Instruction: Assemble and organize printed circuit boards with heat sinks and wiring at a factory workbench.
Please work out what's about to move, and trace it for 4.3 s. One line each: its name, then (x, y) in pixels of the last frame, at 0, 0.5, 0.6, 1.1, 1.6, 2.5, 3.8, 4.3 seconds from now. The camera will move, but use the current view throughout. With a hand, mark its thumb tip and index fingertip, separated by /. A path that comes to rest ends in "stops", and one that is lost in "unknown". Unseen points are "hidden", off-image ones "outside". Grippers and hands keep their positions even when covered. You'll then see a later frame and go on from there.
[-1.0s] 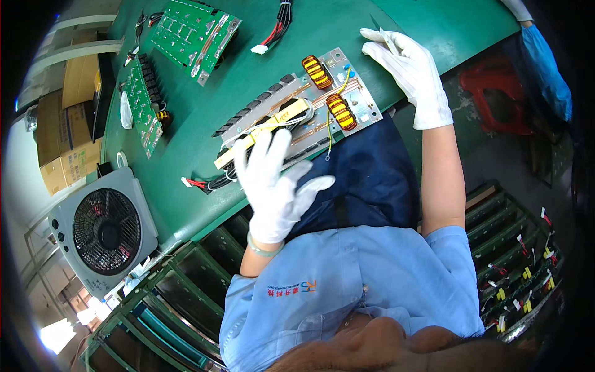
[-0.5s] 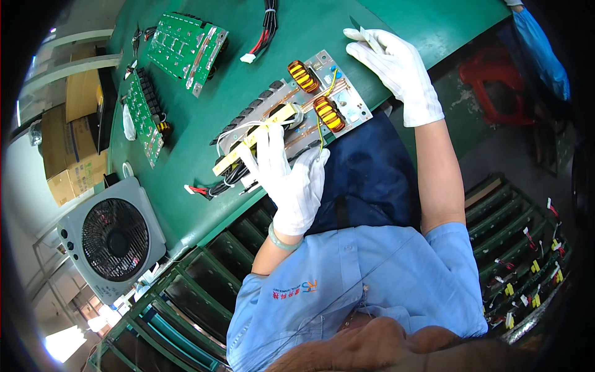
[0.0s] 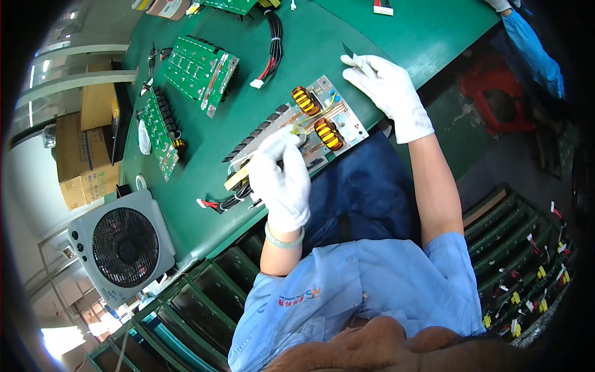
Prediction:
metal tweezers: (357, 60) (376, 104) (357, 120) (382, 121) (378, 133) (417, 141) hidden hidden
yellow-green ground wire: (314, 116) (310, 102) (313, 105) (352, 120) (352, 125) (362, 141) (384, 110) (380, 125)
left hand: (294, 143)/(290, 139) (278, 118)/(276, 121) (288, 120)/(284, 122) (362, 149)/(359, 148) (366, 171)/(366, 167) (357, 183)/(355, 177) (281, 235)/(286, 236) (320, 243)/(312, 238)
right hand: (347, 72)/(350, 63) (355, 108)/(351, 104) (351, 133)/(342, 126) (371, 121)/(361, 139) (363, 144)/(358, 147) (396, 140)/(392, 145) (416, 143)/(414, 150) (383, 159)/(386, 163)

